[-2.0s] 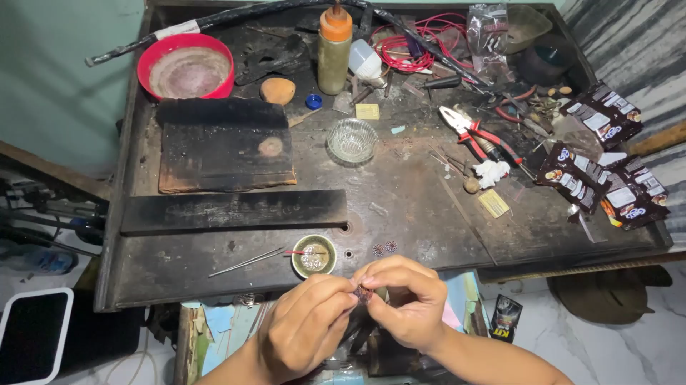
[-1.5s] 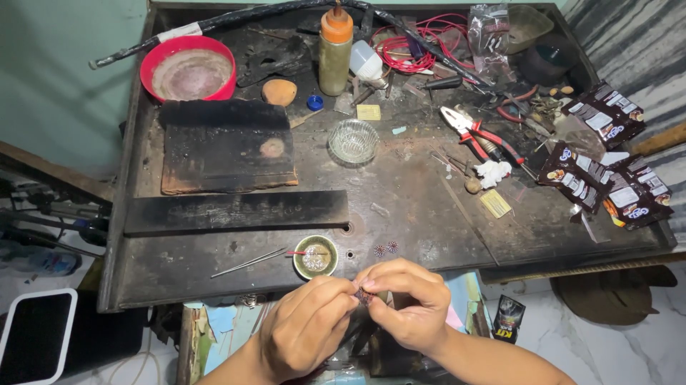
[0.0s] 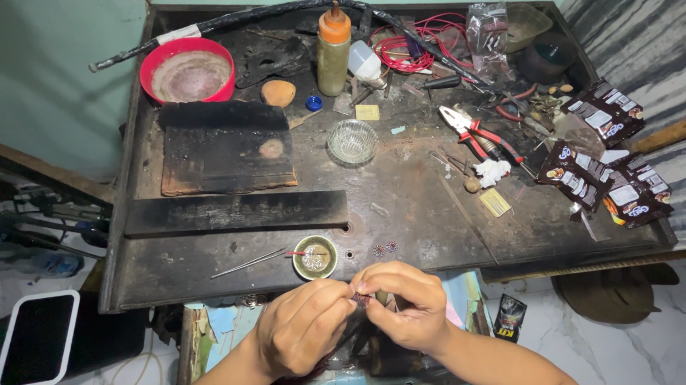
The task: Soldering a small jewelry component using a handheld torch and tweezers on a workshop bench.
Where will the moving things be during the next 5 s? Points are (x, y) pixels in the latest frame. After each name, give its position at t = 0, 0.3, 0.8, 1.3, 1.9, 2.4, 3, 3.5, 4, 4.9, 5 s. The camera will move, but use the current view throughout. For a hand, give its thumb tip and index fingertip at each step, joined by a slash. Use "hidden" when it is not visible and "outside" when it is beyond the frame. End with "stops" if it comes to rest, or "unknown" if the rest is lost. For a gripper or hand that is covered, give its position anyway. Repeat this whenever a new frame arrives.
small dark filigree jewelry piece: (361, 299) (360, 299) (366, 287) (383, 257) (383, 232) (380, 233) (382, 235) stops
left hand: (346, 313)/(347, 303) (347, 311)/(347, 300) (351, 303)/(345, 291) (357, 306)/(350, 296) (361, 305)/(358, 297) (360, 302)/(357, 293) (360, 302)/(357, 293) (356, 299)/(353, 292) (355, 298)/(352, 291) (353, 292)/(350, 285) (352, 291)/(349, 285)
right hand: (364, 295)/(363, 290) (364, 294)/(363, 290) (365, 285)/(372, 278) (386, 259)/(389, 249) (384, 231)/(387, 223) (381, 230)/(383, 222) (386, 230)/(389, 228) (379, 234)/(383, 231) (377, 236)/(401, 226) (385, 237)/(399, 229) (385, 237)/(399, 229)

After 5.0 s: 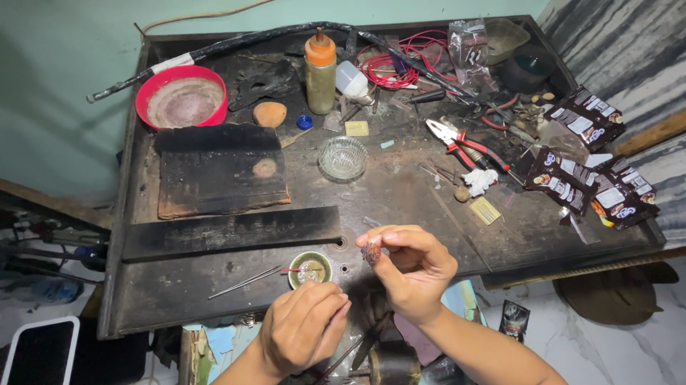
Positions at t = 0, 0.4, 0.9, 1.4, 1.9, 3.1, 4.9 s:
left hand: (345, 306)/(342, 299) (345, 304)/(342, 298) (344, 302)/(341, 296) (344, 302)/(341, 296) (343, 301)/(340, 295) (337, 289)/(304, 246) (331, 322)/(340, 316)
right hand: (374, 251)/(387, 243) (374, 251)/(384, 247) (378, 250)/(383, 247) (381, 254)/(388, 247) (379, 254)/(386, 247) (383, 251)/(387, 247) (386, 245)/(388, 242)

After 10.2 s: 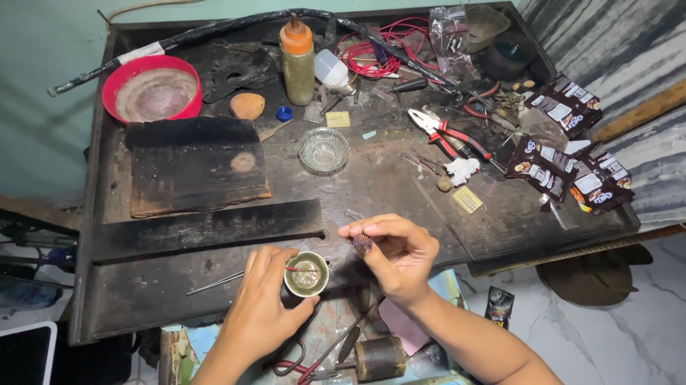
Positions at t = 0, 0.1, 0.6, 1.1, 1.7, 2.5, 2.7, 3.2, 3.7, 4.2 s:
small dark filigree jewelry piece: (362, 244) (363, 244) (363, 240) (366, 235) (357, 254) (359, 253) (357, 254) (356, 250) (353, 250) (351, 254)
left hand: (315, 297)/(300, 255) (316, 298)/(301, 255) (314, 301)/(300, 259) (298, 286)/(292, 260) (281, 278)/(285, 281) (286, 286)/(288, 285) (285, 284)/(287, 285) (288, 282)/(287, 285) stops
right hand: (362, 244)/(365, 235) (362, 243)/(365, 234) (365, 240)/(368, 232) (366, 235)/(369, 228) (358, 256)/(358, 244) (361, 261)/(364, 245) (361, 260)/(363, 248) (360, 260)/(362, 244) (357, 261)/(359, 244) (355, 264)/(355, 247)

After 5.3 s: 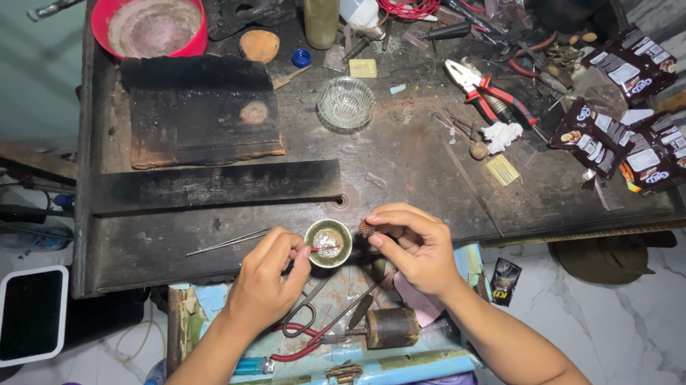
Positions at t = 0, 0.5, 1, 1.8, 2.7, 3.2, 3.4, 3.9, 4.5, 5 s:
small dark filigree jewelry piece: (366, 228) (364, 228) (364, 230) (355, 256) (354, 260) (354, 260) (356, 252) (367, 226) (365, 229) (359, 254)
thin red-handled applicator stick: (317, 249) (318, 249) (312, 248) (325, 270) (327, 270) (328, 272) (313, 264) (314, 243) (317, 249) (328, 271)
left hand: (306, 251)/(303, 259) (306, 252)/(303, 257) (299, 248)/(299, 257) (303, 278)/(302, 280) (310, 279)/(309, 277) (311, 280)/(310, 277) (299, 268)/(298, 274) (303, 250)/(302, 254) (305, 254)/(304, 258) (307, 279)/(305, 280)
right hand: (372, 237)/(370, 224) (373, 237)/(368, 224) (373, 235)/(365, 224) (363, 254)/(353, 251) (364, 256)/(351, 256) (364, 256)/(351, 256) (366, 247)/(354, 245) (378, 225)/(369, 219) (376, 229)/(367, 224) (369, 250)/(358, 249)

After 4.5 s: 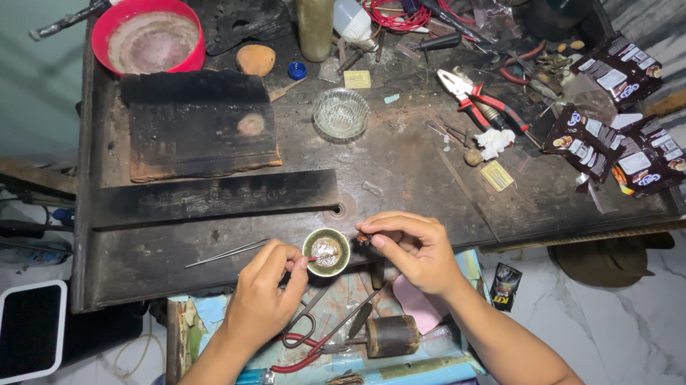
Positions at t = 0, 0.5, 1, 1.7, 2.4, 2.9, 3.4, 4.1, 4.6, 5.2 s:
small dark filigree jewelry piece: (362, 237) (356, 263) (355, 266) (354, 267) (354, 268) (364, 239) (362, 246) (359, 257) stops
thin red-handled applicator stick: (315, 258) (326, 280) (328, 279) (328, 281) (329, 283) (310, 256) (316, 266) (326, 275) stops
left hand: (303, 263)/(302, 267) (305, 289)/(303, 290) (310, 289)/(309, 288) (313, 289)/(310, 288) (313, 290)/(310, 289) (300, 261)/(297, 269) (302, 272)/(302, 275) (314, 286)/(309, 281) stops
right hand: (373, 237)/(364, 233) (366, 258)/(355, 258) (365, 262)/(354, 262) (364, 263)/(353, 264) (363, 264)/(352, 264) (373, 239)/(366, 232) (370, 250)/(369, 240) (362, 265)/(365, 251) stops

